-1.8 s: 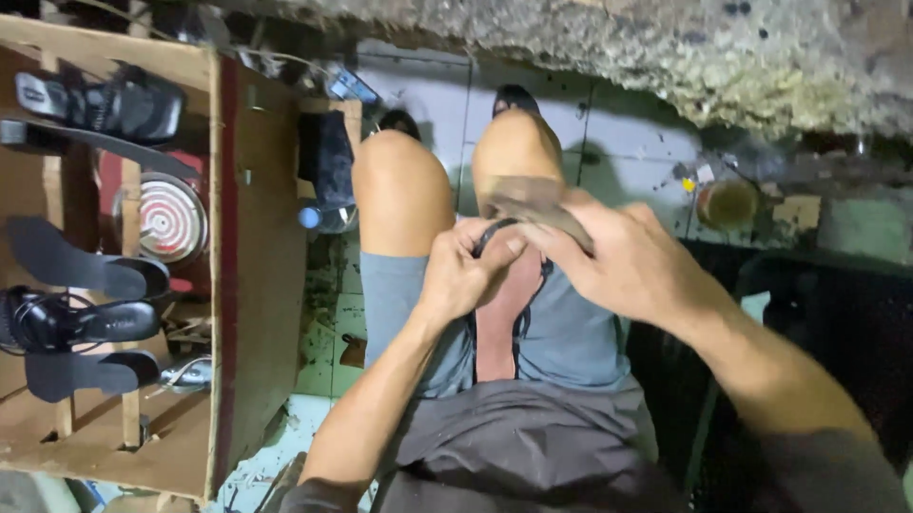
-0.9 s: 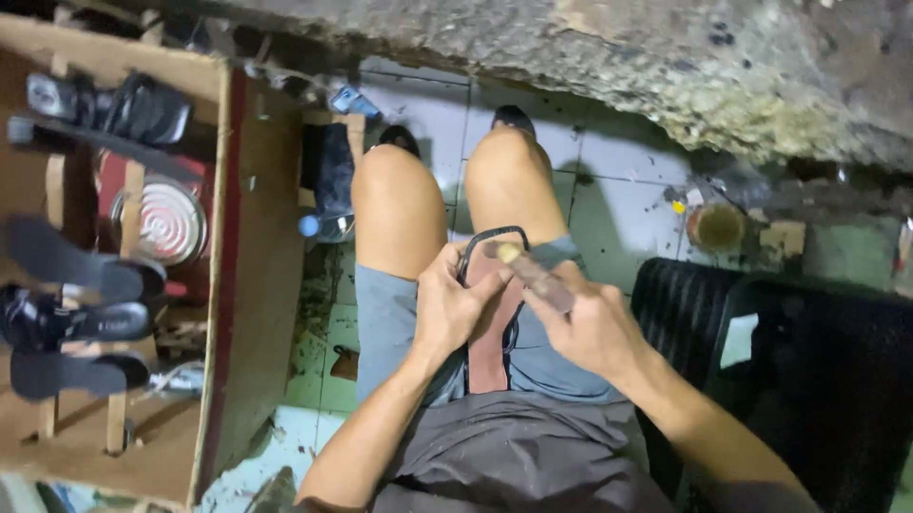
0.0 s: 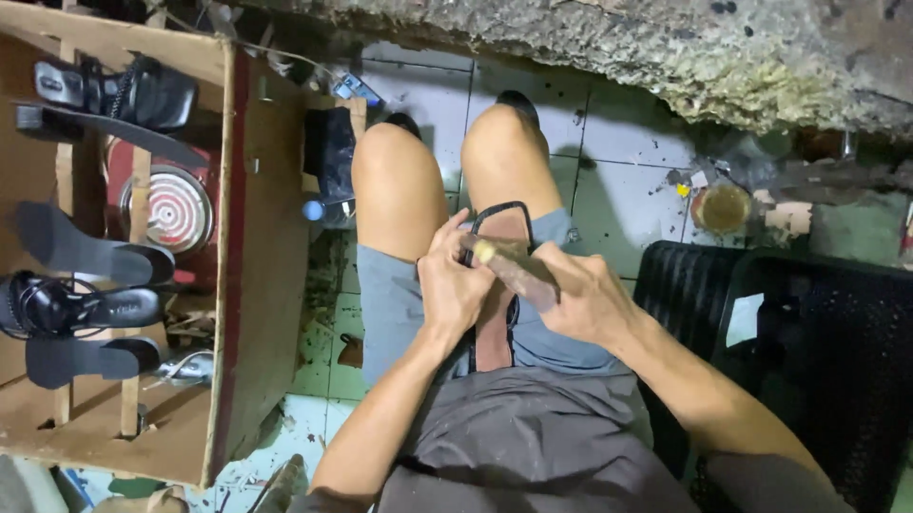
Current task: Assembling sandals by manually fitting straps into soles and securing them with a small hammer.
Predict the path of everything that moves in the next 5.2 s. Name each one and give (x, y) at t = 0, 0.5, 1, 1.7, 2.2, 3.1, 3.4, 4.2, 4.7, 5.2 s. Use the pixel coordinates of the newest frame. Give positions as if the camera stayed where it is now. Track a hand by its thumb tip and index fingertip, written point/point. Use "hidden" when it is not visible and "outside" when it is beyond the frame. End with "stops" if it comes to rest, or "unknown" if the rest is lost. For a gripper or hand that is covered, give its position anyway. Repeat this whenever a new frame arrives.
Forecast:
small hammer with wooden handle: (514, 271) (524, 273) (731, 33) stops
black strappy sandal with pink underside: (496, 299) (492, 296) (487, 273) (456, 218) (488, 182) (446, 264) (470, 308) (489, 306) (498, 308) (481, 314)
left hand: (500, 255)/(486, 242) (508, 255)/(487, 244) (458, 214)/(457, 249) (392, 147)/(408, 149) (416, 217)/(435, 198) (408, 266)/(396, 241) (437, 264)/(432, 233) (471, 261)/(462, 208) (484, 265)/(477, 207) (465, 281)/(446, 231)
right hand: (522, 284)/(538, 278) (542, 274)/(559, 266) (633, 93)/(638, 86) (551, 267)/(501, 279) (533, 268)/(518, 276) (540, 309)/(530, 312) (502, 279)/(485, 281) (515, 267)/(519, 278) (524, 256)/(522, 271) (500, 244)/(507, 266)

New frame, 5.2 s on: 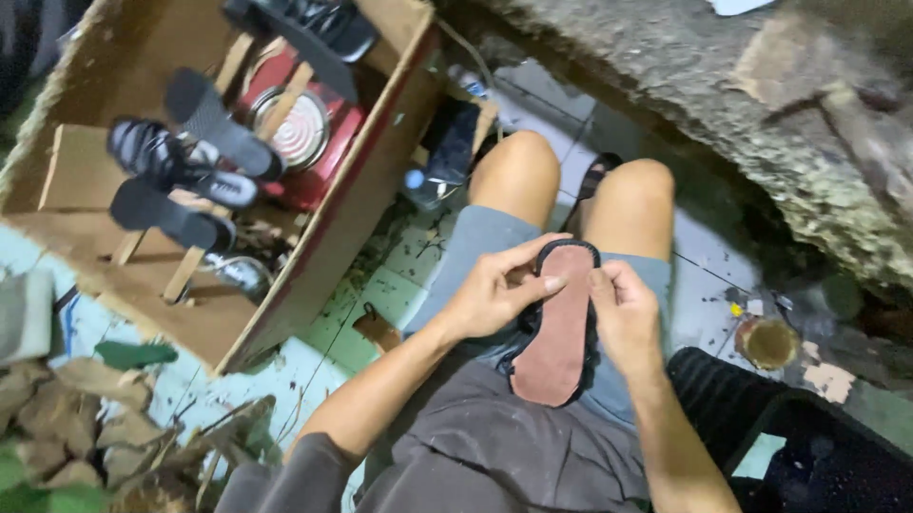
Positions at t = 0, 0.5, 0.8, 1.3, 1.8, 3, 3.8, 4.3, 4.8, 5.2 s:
small hammer with wooden handle: (860, 140) (860, 140) (860, 140) (860, 140) (860, 140) (860, 140) (860, 140) (860, 140) (692, 296) (723, 304)
black strappy sandal with pink underside: (559, 322) (502, 318) (248, 185) (230, 81) (229, 77) (252, 89) stops
black strappy sandal with pink underside: (178, 162) (178, 162) (178, 162) (178, 162) (178, 162) (178, 162) (156, 171) (411, 258) (554, 302) (567, 313)
black heeled sole: (221, 125) (221, 125) (221, 125) (221, 125) (221, 125) (205, 134) (219, 142) stops
left hand: (557, 287)/(557, 237) (468, 280)/(465, 228) (236, 197)/(207, 166) (263, 122)/(255, 110) (293, 103)/(241, 87) (273, 162)/(251, 134) (169, 198)/(153, 171) (347, 180)/(318, 137) (586, 232)/(585, 224) (607, 233)/(604, 232)
right hand: (590, 271)/(588, 293) (504, 275)/(515, 290) (580, 214)/(569, 208) (578, 265)/(567, 276) (550, 275)/(546, 278) (543, 280)/(543, 282) (549, 282)/(546, 282) (862, 117)/(879, 122) (648, 314)/(649, 310) (667, 311)/(665, 320)

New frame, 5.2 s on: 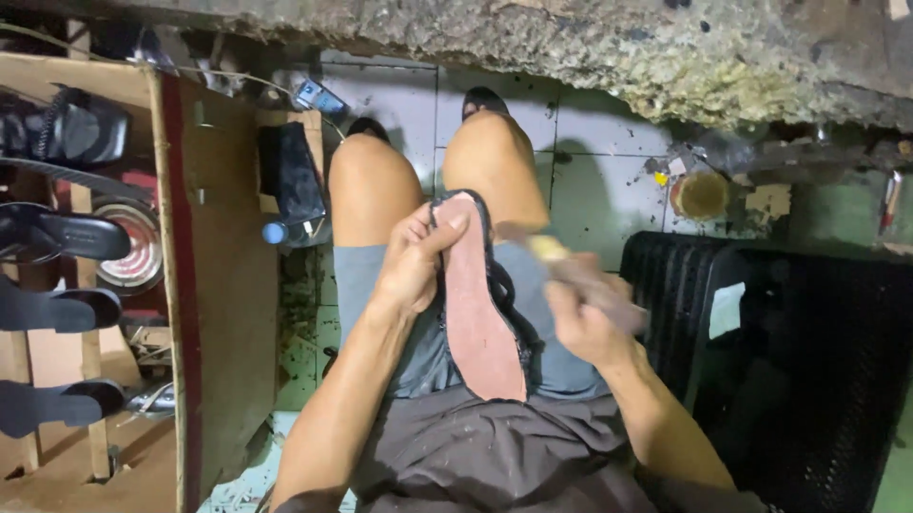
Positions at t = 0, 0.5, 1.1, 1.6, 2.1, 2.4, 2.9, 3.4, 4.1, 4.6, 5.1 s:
small hammer with wooden handle: (573, 274) (565, 245) (545, 234) (540, 223) (498, 246) (497, 244) (501, 267) (490, 280) (499, 256) (596, 243) (542, 307)
black strappy sandal with pink underside: (478, 299) (461, 301) (454, 301) (446, 300) (441, 306) (441, 314) (440, 317) (441, 323) (455, 316) (439, 300) (318, 215)
left hand: (463, 217)/(462, 215) (467, 226)/(469, 207) (468, 231)/(470, 209) (468, 230)/(468, 205) (466, 234)/(467, 209) (477, 238)/(478, 225) (464, 240)/(466, 241) (468, 236)/(466, 236) (469, 239)/(474, 229) (423, 222)/(421, 220) (441, 282)/(422, 267)
right hand: (554, 268)/(559, 275) (540, 270)/(543, 278) (527, 246)/(537, 259) (524, 241)/(531, 262) (504, 256)/(516, 252) (499, 259)/(511, 252) (505, 274)/(513, 261) (492, 294)/(511, 268) (485, 265)/(498, 256) (574, 273)/(570, 291) (523, 322)/(523, 316)

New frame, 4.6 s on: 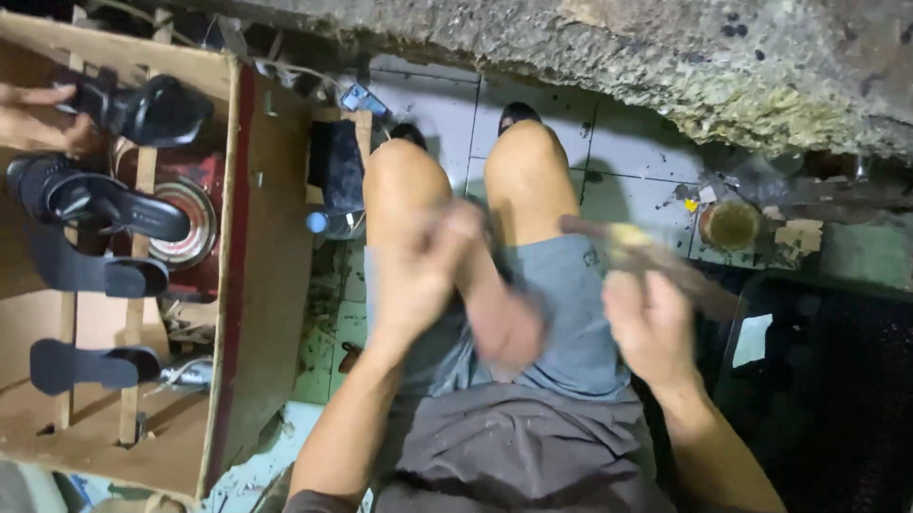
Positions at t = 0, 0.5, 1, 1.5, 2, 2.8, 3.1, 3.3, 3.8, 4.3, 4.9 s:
small hammer with wooden handle: (639, 254) (578, 312) (590, 287) (595, 246) (613, 293) (582, 281) (595, 266) (590, 256) (570, 251) (563, 230) (520, 236)
black strappy sandal with pink underside: (488, 292) (380, 202) (430, 210) (478, 222) (497, 263) (508, 292) stops
left hand: (480, 217)/(476, 216) (487, 277)/(468, 261) (505, 298)/(495, 274) (520, 332)/(516, 293) (441, 268)/(430, 210) (526, 229)/(516, 227) (528, 234)/(521, 232) (530, 237)/(522, 235) (541, 241)/(528, 239) (543, 244)/(532, 220) (523, 244)/(517, 241)
right hand: (615, 281)/(608, 299) (559, 325)/(558, 320) (570, 305)/(568, 332) (546, 257)/(568, 258) (558, 328)/(585, 321) (550, 289)/(570, 283) (554, 281)/(576, 275) (556, 274)/(577, 277) (524, 263)/(560, 270) (536, 275)/(557, 272) (553, 268)/(536, 235)

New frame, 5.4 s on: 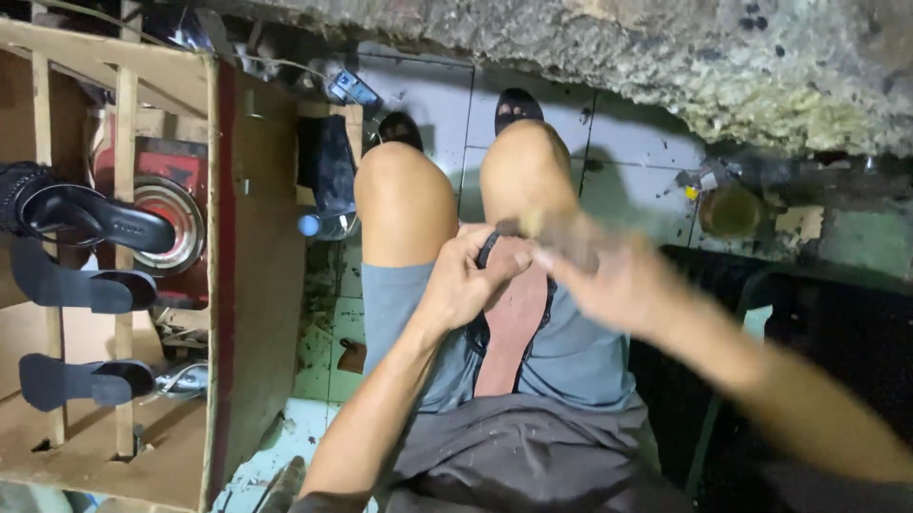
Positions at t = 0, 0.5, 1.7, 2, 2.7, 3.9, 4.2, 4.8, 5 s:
small hammer with wooden handle: (553, 235) (567, 264) (562, 265) (571, 268) (534, 284) (741, 51) stops
black strappy sandal with pink underside: (511, 311) (518, 321) (514, 315) (513, 314) (512, 332) (528, 365) (547, 378) (524, 365) (477, 354)
left hand: (533, 255)/(525, 240) (535, 257)/(521, 251) (545, 260)/(539, 230) (537, 265)/(531, 240) (533, 264)/(533, 246) (507, 305)/(524, 289) (510, 318)/(536, 298) (480, 296)/(497, 280) (415, 270)/(419, 313)
right hand: (567, 272)/(578, 267) (536, 266)/(542, 258) (542, 259)/(563, 263) (547, 255)/(558, 263) (571, 267)/(570, 284) (534, 288)/(514, 282) (549, 299)/(530, 296) (532, 295)/(510, 261) (522, 312)/(508, 300)

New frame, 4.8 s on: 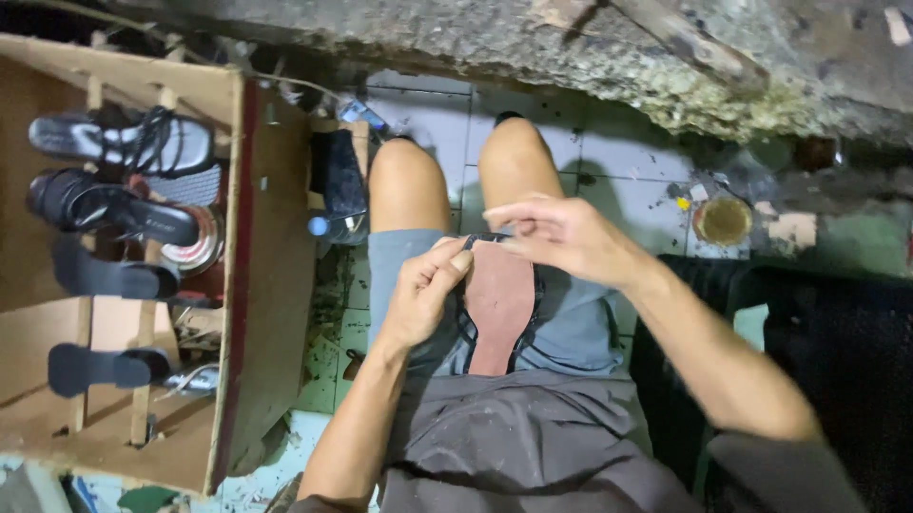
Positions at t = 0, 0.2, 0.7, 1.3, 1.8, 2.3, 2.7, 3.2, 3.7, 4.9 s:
black strappy sandal with pink underside: (111, 209) (111, 209) (111, 209) (111, 209) (111, 209) (111, 209) (111, 209) (111, 209) (111, 209) (519, 273)
black strappy sandal with pink underside: (496, 302) (460, 299) (423, 259) (400, 215) (389, 200) (331, 237) (76, 331) (70, 334) (54, 340) (54, 340)
left hand: (464, 261)/(480, 248) (405, 233)/(409, 272) (335, 203)/(356, 214) (401, 313)/(406, 237) (433, 274)/(383, 243) (384, 317)/(378, 308) (122, 329)/(120, 360) (106, 336)/(112, 351) (172, 259)/(139, 240) (153, 290)/(112, 262)
right hand: (506, 248)/(487, 222) (504, 280)/(493, 271) (506, 287)/(483, 289) (459, 281)/(450, 307) (463, 279)/(464, 269) (425, 292)/(424, 291) (470, 262)/(471, 268) (469, 276)/(471, 281) (470, 284)/(471, 288) (513, 317)/(509, 261)

